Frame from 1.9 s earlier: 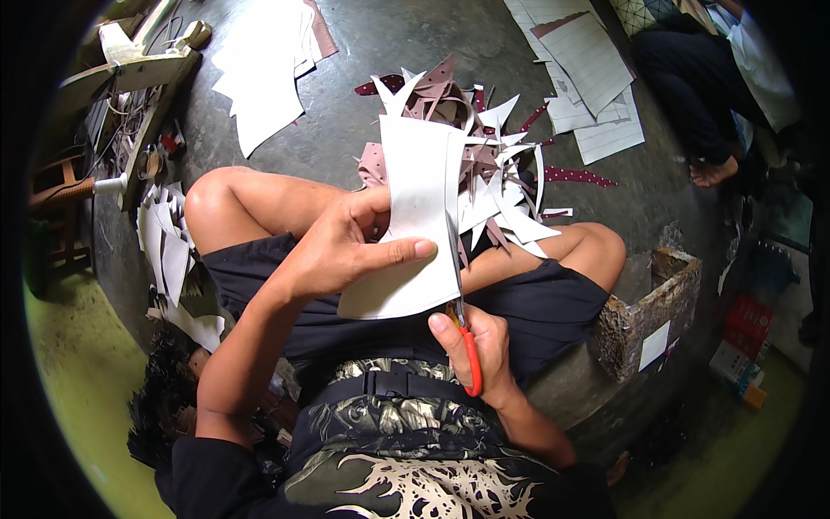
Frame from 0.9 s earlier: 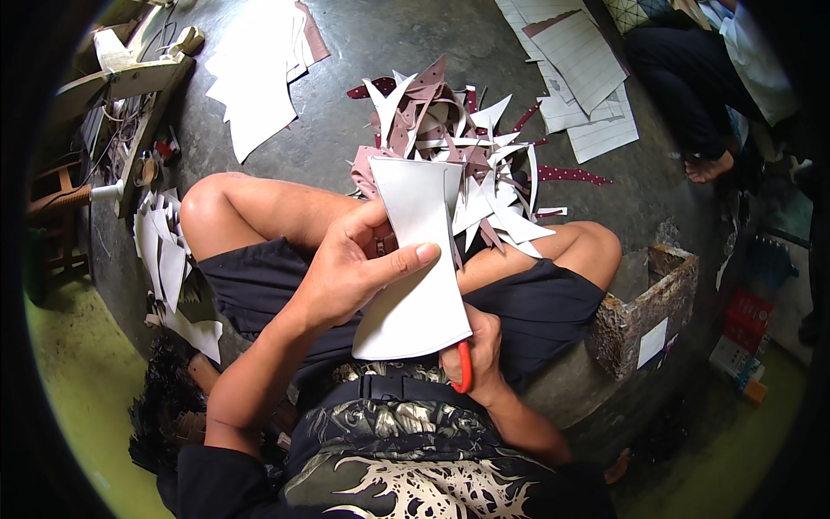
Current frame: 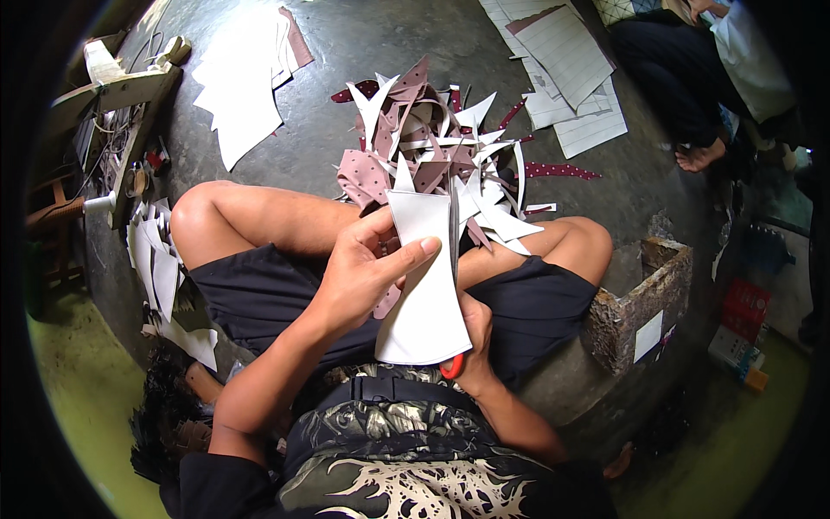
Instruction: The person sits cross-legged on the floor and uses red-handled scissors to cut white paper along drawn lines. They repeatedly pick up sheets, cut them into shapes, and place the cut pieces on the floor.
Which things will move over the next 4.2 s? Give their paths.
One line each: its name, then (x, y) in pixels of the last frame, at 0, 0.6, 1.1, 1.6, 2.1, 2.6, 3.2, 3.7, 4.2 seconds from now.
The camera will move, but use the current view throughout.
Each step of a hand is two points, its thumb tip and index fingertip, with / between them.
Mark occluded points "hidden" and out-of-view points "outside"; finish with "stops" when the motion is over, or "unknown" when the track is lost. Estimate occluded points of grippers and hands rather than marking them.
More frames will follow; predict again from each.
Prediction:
red-handled scissors: (456, 275) (479, 263) (475, 263) (469, 261) (512, 222) (520, 204) (573, 225) (499, 227) (423, 309)
flared white paper piece: (423, 279) (148, 258) hidden hidden hidden hidden hidden hidden hidden
white sheet with drawn lines: (243, 106) (243, 106) (243, 106) (240, 89) (376, 199) (382, 231) (379, 117) (368, 222) (333, 151)
left hand: (432, 242)/(434, 222) (129, 229)/(126, 206) (197, 150)/(180, 148) (244, 112)/(243, 114) (328, 270)/(342, 201) (313, 232)/(358, 203) (322, 154)/(333, 125) (354, 247)/(359, 203) (327, 209)/(330, 162)
right hand: (426, 307)/(424, 295) (470, 260)/(461, 287) (466, 261)/(460, 287) (453, 267)/(450, 288) (455, 229)/(462, 215) (457, 230)/(478, 212) (546, 188)/(559, 183) (439, 248)/(447, 231) (397, 331)/(419, 330)

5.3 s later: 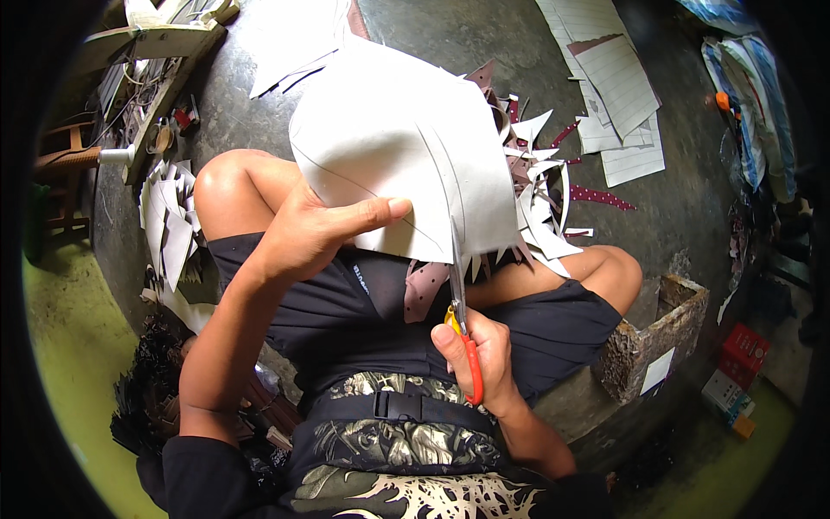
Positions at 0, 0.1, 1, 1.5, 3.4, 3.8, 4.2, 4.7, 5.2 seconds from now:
red-handled scissors: (460, 318) (460, 313) (458, 317) (447, 325) (454, 317) (460, 323) (455, 318) (448, 273) (447, 271)
white sheet with drawn lines: (405, 156) (404, 163) (416, 180) (399, 161) (417, 220) (418, 226) (418, 234) (416, 252) (414, 265)
left hand: (399, 212)/(403, 161) (402, 213)/(404, 164) (406, 242)/(407, 189) (385, 233)/(391, 192) (412, 251)/(420, 199) (418, 266)/(429, 215) (408, 253)/(424, 203) (413, 271)/(430, 224) (417, 269)/(427, 212)
right hand: (429, 329)/(455, 345) (429, 326)/(453, 338) (431, 333)/(440, 333) (429, 349)/(433, 357) (425, 337)/(434, 327) (425, 340)/(441, 338) (434, 336)/(436, 326) (424, 350)/(434, 340) (429, 368)/(422, 337)

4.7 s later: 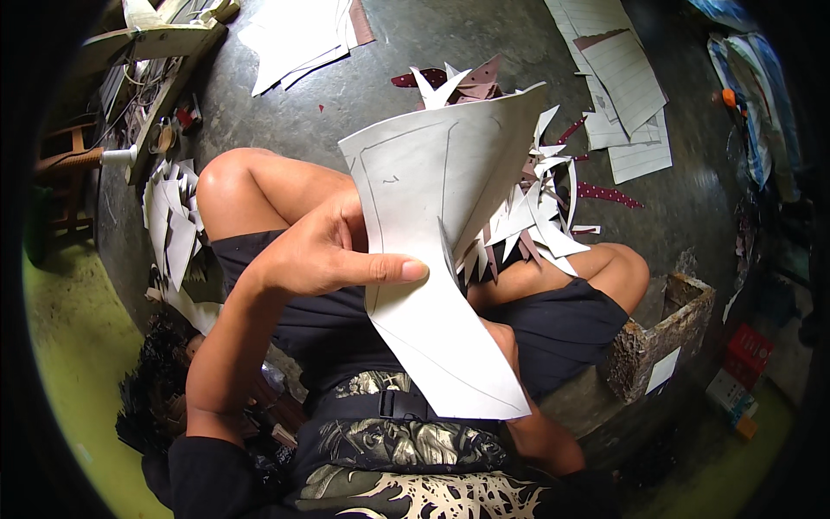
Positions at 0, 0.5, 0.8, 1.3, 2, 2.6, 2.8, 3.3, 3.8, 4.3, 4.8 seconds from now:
red-handled scissors: (454, 272) (453, 269) (445, 258) (445, 266) (446, 279) (411, 262) (415, 257) (552, 287) (644, 225) (507, 291) (497, 284)
white sheet with drawn lines: (421, 253) (420, 266) (415, 270) (408, 288) (405, 306) (370, 292) (364, 274) (494, 249) (499, 299) (451, 121) (462, 149)
left hand: (419, 273)/(436, 224) (423, 271)/(433, 212) (419, 230)/(427, 193) (419, 237)/(432, 183) (421, 235)/(433, 150) (377, 212)/(372, 135) (352, 194)/(352, 132) (389, 222)/(389, 199) (450, 389)/(476, 378) (494, 163)/(489, 145) (482, 184)/(476, 156)
right hand: (430, 350)/(440, 340) (435, 368)/(428, 336) (434, 349)/(433, 313) (416, 338)/(414, 307) (411, 306)/(410, 296) (385, 271)/(410, 297) (387, 261)/(398, 292) (636, 266)/(566, 202) (643, 203)/(599, 196) (482, 302)/(487, 308) (474, 293)/(473, 302)

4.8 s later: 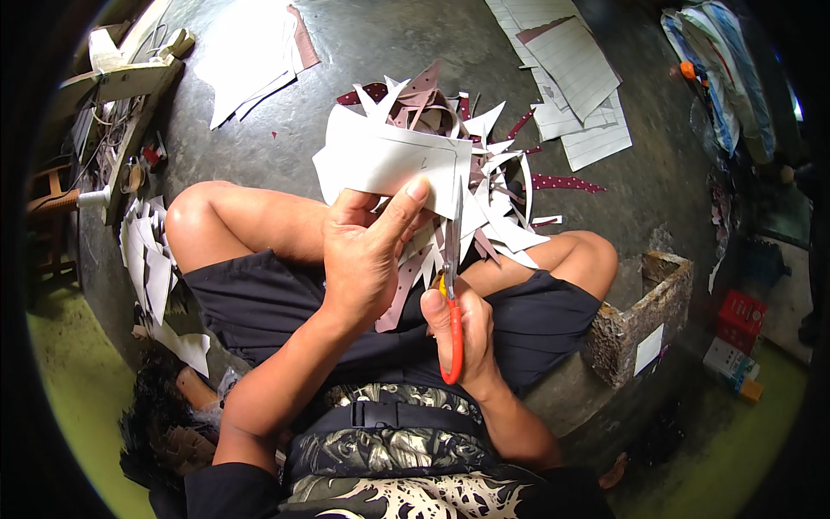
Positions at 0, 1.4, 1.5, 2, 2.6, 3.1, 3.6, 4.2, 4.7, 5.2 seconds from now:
red-handled scissors: (450, 285) (461, 309) (455, 315) (441, 318) (440, 320) (443, 322) (448, 312) (454, 303) (481, 271) (495, 281)
white sheet with drawn lines: (393, 160) (409, 173) (405, 180) (397, 191) (394, 193) (405, 206) (395, 195) (404, 198) (437, 209) (442, 188)
left hand: (415, 191)/(409, 165) (411, 222)/(420, 186) (407, 227)/(419, 189) (407, 233)/(415, 193) (405, 225)/(406, 187) (416, 256)/(418, 209) (418, 239)/(415, 215) (426, 252)/(429, 205) (461, 241)/(457, 211) (459, 224)/(460, 203)
right hand: (425, 297)/(432, 306) (432, 321)/(450, 330) (426, 330)/(451, 341) (416, 330)/(432, 336) (409, 330)/(436, 343) (409, 323)/(418, 333) (414, 324)/(424, 316) (418, 331)/(425, 327) (445, 301)/(444, 285) (475, 284)/(462, 307)

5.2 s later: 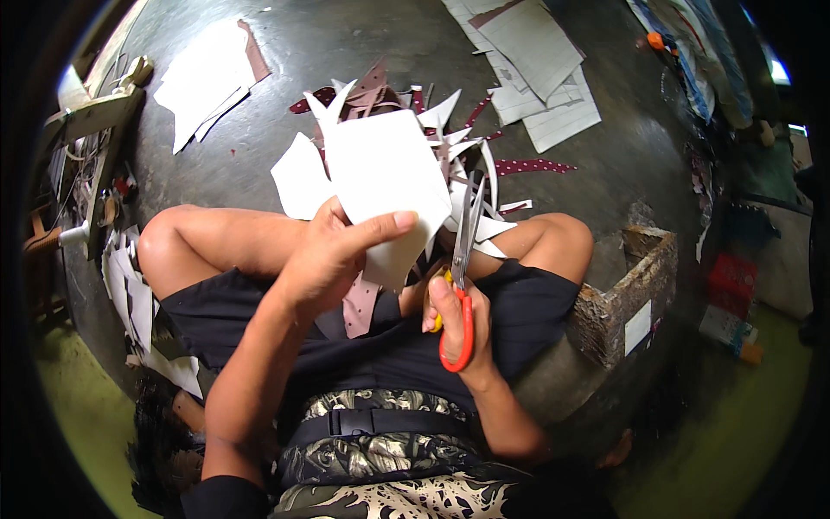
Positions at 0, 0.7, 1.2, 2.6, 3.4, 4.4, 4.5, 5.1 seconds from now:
red-handled scissors: (459, 276) (416, 316) (415, 309) (438, 297) (469, 264) (459, 259) (458, 259) (472, 249)
white sheet with drawn lines: (386, 188) (351, 195) (363, 226) (397, 279) (183, 247) hidden hidden hidden
pointed white paper piece: (302, 179) (302, 179) (302, 179) (302, 179) (302, 179) (311, 198) (300, 194) (317, 208)
left hand: (407, 223)/(409, 201) (362, 247)/(364, 220) (378, 252)/(377, 222) (412, 259)/(420, 191) (166, 233)/(146, 190) (296, 177)/(312, 161) (279, 184)/(285, 172) (341, 229)/(339, 182)
right hand: (437, 282)/(429, 306) (387, 330)/(412, 347) (384, 320)/(400, 333) (417, 303)/(416, 302) (461, 252)/(448, 283) (442, 253)/(440, 281) (442, 254)/(439, 282) (390, 265)/(402, 228)

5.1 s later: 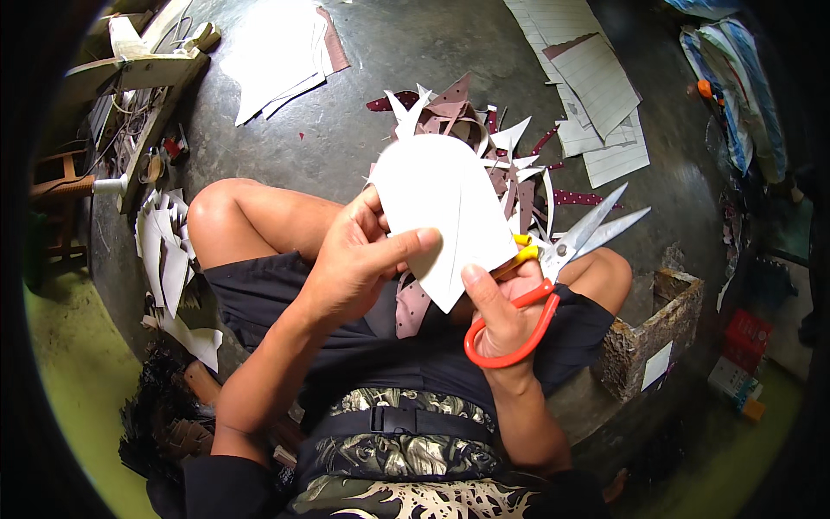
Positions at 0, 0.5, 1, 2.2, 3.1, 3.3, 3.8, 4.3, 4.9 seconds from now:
red-handled scissors: (545, 270) (461, 307) (454, 311) (456, 315) (458, 305) (461, 299) (467, 313) (452, 326) (455, 322)
pointed white paper piece: (438, 210) (401, 144) (401, 159) (417, 191) (414, 215) (414, 216) (403, 223) (395, 217) (411, 230)
left hand: (435, 232)/(429, 187) (432, 202)/(433, 175) (427, 208)/(428, 178) (430, 225)/(433, 195) (430, 217)/(432, 193) (440, 235)/(443, 210) (424, 229)/(428, 213) (421, 253)/(422, 219) (426, 260)/(431, 227)
right hand: (470, 273)/(482, 241) (437, 322)/(448, 325) (427, 323)/(444, 330) (430, 324)/(442, 336) (436, 316)/(437, 319) (436, 312)/(442, 312) (440, 319)/(454, 338) (427, 335)/(448, 346) (427, 333)/(448, 346)

